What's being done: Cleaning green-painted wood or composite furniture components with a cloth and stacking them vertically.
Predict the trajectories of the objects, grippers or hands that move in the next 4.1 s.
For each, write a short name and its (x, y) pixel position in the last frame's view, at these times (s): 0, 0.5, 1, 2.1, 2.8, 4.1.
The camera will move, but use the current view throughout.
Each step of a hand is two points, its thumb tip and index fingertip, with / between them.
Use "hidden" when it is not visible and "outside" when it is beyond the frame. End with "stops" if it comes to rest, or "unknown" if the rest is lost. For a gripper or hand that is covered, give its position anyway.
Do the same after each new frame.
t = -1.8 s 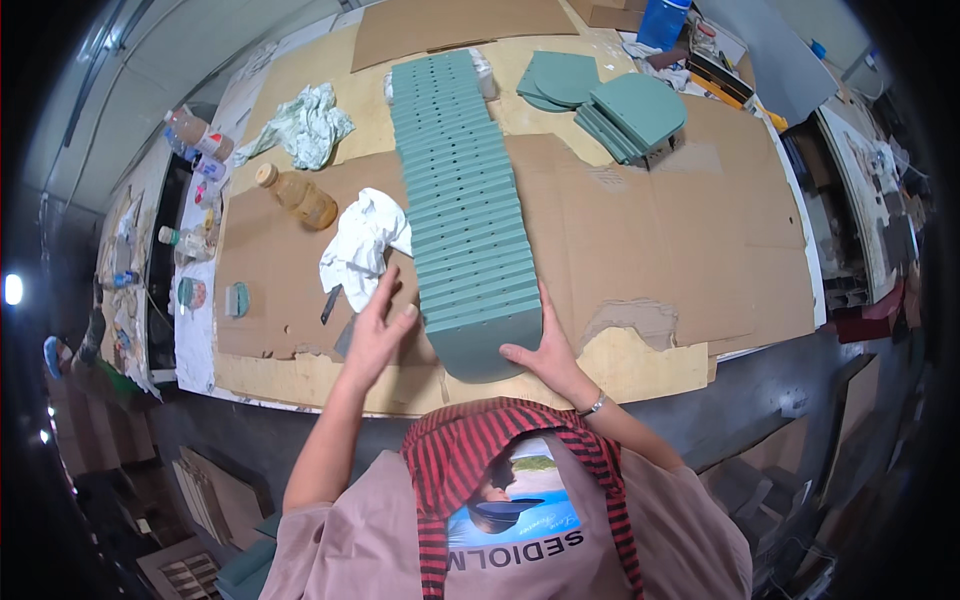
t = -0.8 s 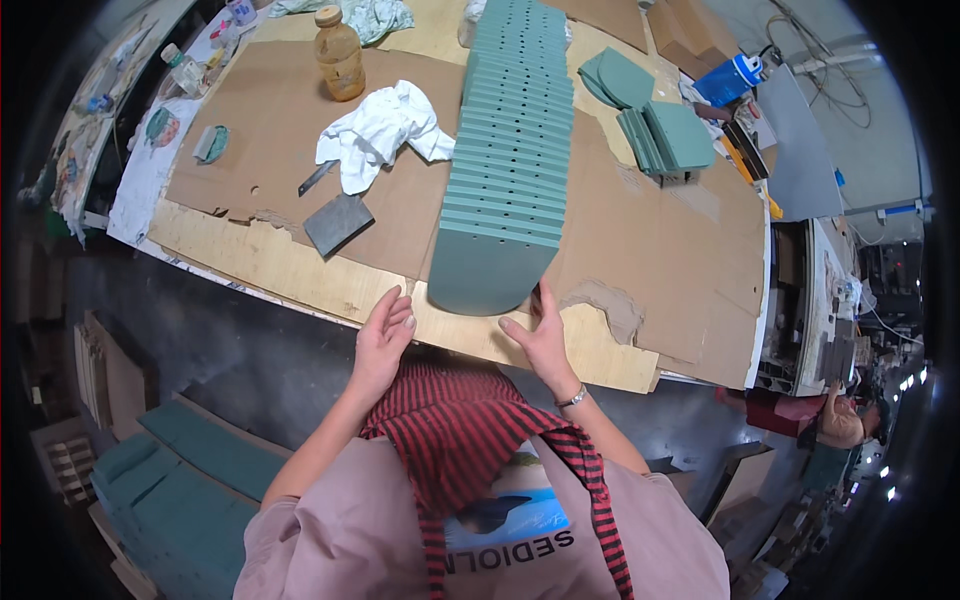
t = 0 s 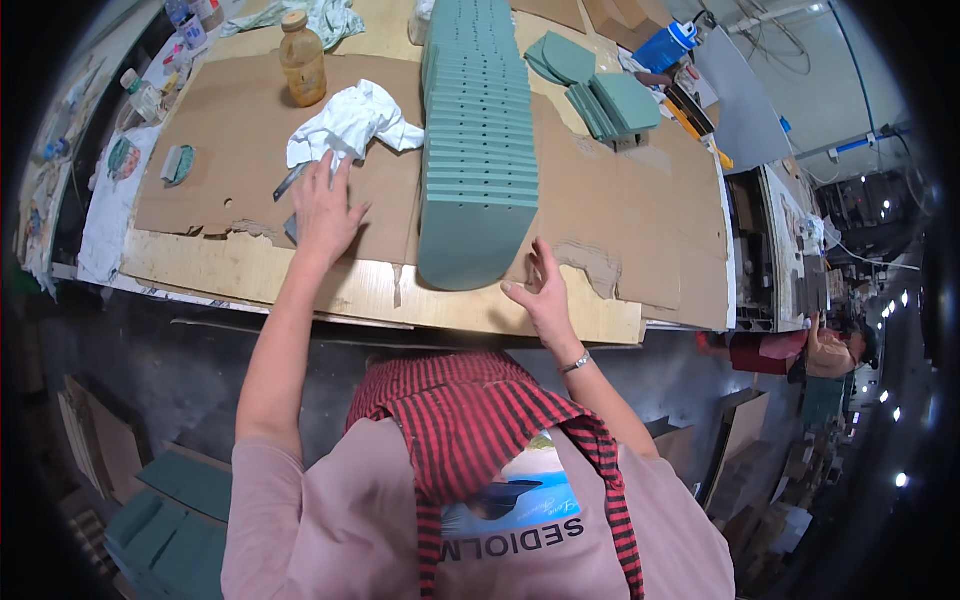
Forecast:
bunch of green painted panels: (477, 210) (478, 211) (483, 202) (474, 198) (480, 171) (477, 193)
grey sanding pad: (294, 228) (315, 219) hidden (321, 220) stops
left hand: (361, 204)/(346, 159) (360, 242)/(354, 206) (379, 141)/(380, 100) (332, 144)/(348, 123) (454, 97)/(432, 88) (458, 208)/(415, 157)
right hand: (502, 282)/(538, 234) (485, 265)/(511, 216) (494, 229)/(528, 180) (483, 242)/(511, 194) (535, 105)/(515, 99) (526, 195)/(520, 157)

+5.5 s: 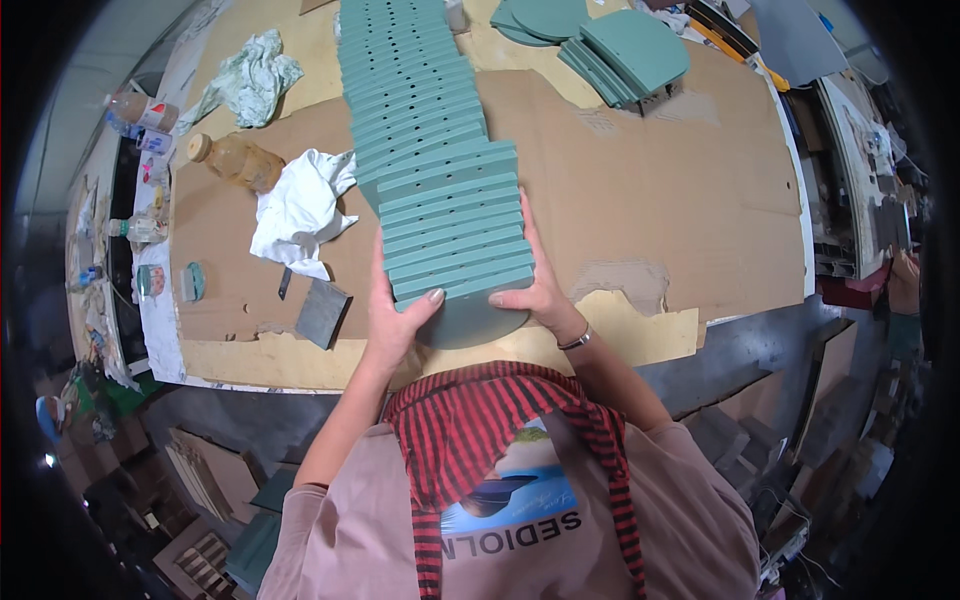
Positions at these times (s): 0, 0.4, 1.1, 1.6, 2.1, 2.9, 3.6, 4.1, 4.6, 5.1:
white cloth: (303, 207) (307, 194) (259, 252) (257, 238) (257, 238) (303, 240) (271, 275) (262, 242) (261, 241) (265, 231)
plastic bottle of amber liquid: (240, 162) (240, 162) (240, 162) (240, 162) (240, 162) (240, 162) (240, 162) (238, 154) (221, 166) (251, 146)
bunch of green painted panels: (454, 240) (455, 245) (443, 250) (451, 246) (467, 256) stops
left hand: (440, 288)/(387, 220) (346, 239)/(315, 193) (318, 196)/(308, 170) (343, 126)/(363, 109) (332, 176)/(313, 146) (287, 226)/(299, 201) (282, 258)/(286, 224) (252, 240)/(245, 210) (244, 235)/(229, 206) (229, 215)/(248, 191)
right hand: (488, 295)/(519, 183) (543, 255)/(523, 185) (509, 168)/(489, 134) (486, 94)/(481, 80) (501, 107)/(496, 90) (364, 220)/(355, 139) (260, 187)/(255, 180) (258, 173)/(267, 116) (259, 174)/(241, 137) (276, 163)/(261, 150)

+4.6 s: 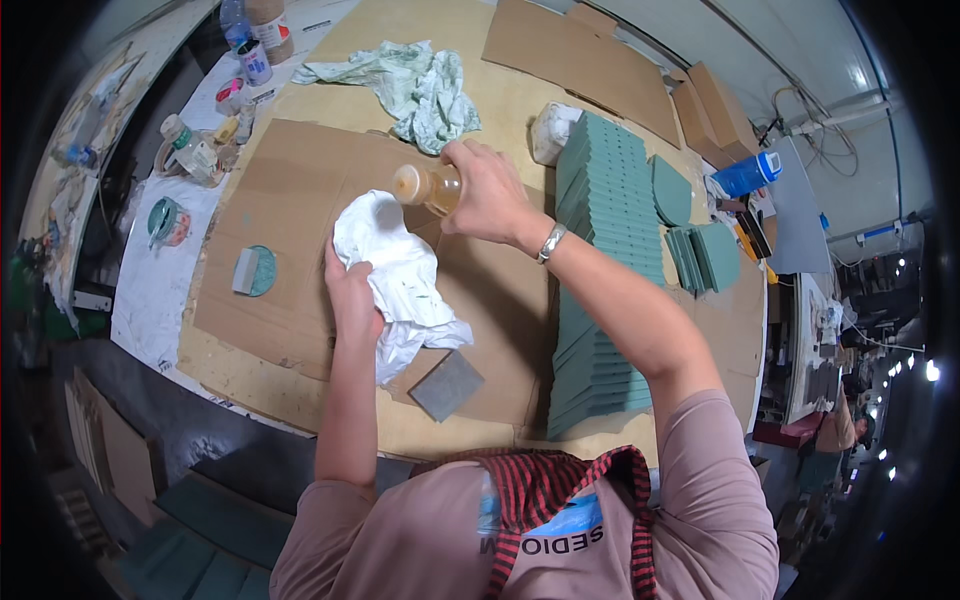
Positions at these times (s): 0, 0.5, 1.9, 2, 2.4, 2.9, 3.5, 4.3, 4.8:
white cloth: (396, 282) (426, 281) (405, 295) (410, 298) (423, 320) (528, 356) (513, 393) (516, 311) (547, 362)
plastic bottle of amber liquid: (435, 187) (482, 194) (466, 165) (469, 162) (461, 153) stops
bunch of green painted panels: (600, 367) (600, 367) (600, 367) (600, 367) (600, 367) (585, 378) (587, 381) (593, 391) (599, 387)
left hand: (374, 263)/(355, 215) (377, 235)/(398, 217) (352, 252)/(392, 237) (358, 252)/(398, 239) (383, 275)/(422, 257) (537, 307)/(547, 299) (528, 359)/(530, 339) (544, 315)/(563, 299) (575, 326)/(573, 311)
right hand: (445, 217)/(442, 162) (465, 217)/(457, 192) (450, 186)/(460, 139) (450, 184)/(465, 132) (637, 250)/(654, 206) (640, 337)/(632, 301) (643, 337)/(624, 321) (646, 337)/(631, 337) (655, 336)/(637, 328)

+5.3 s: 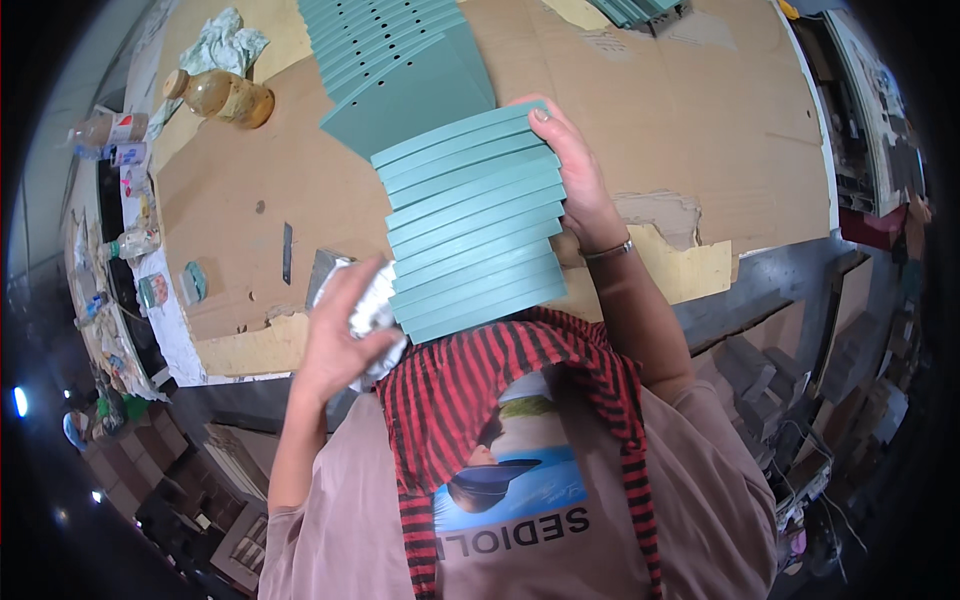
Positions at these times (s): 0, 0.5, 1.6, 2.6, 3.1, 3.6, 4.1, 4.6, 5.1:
white cloth: (375, 312) (353, 308) (392, 272) (375, 249) (250, 238) (225, 227) stops
bunch of green painted panels: (473, 222) (480, 207) (481, 218) (462, 182) (488, 196) (510, 195) (470, 211) (462, 201) (489, 207)
grey sanding pad: (326, 277) (326, 277) (326, 277) (326, 277) (326, 277) (298, 272) (278, 285) stops
left hand: (397, 327)/(377, 252) (452, 320)/(398, 244) (392, 248)/(387, 224) (355, 156)/(356, 128) (193, 196)/(181, 168) (314, 288)/(311, 256) (424, 284)/(393, 197) (450, 279)/(401, 189) (494, 293)/(490, 265)
right hand: (534, 105)/(505, 112) (535, 103)/(509, 110) (525, 108)/(500, 112) (442, 27)/(453, 15) (511, 33)/(478, 37) (578, 249)/(574, 158) (505, 255)/(531, 161) (509, 242)/(510, 125) (497, 275)/(468, 149)

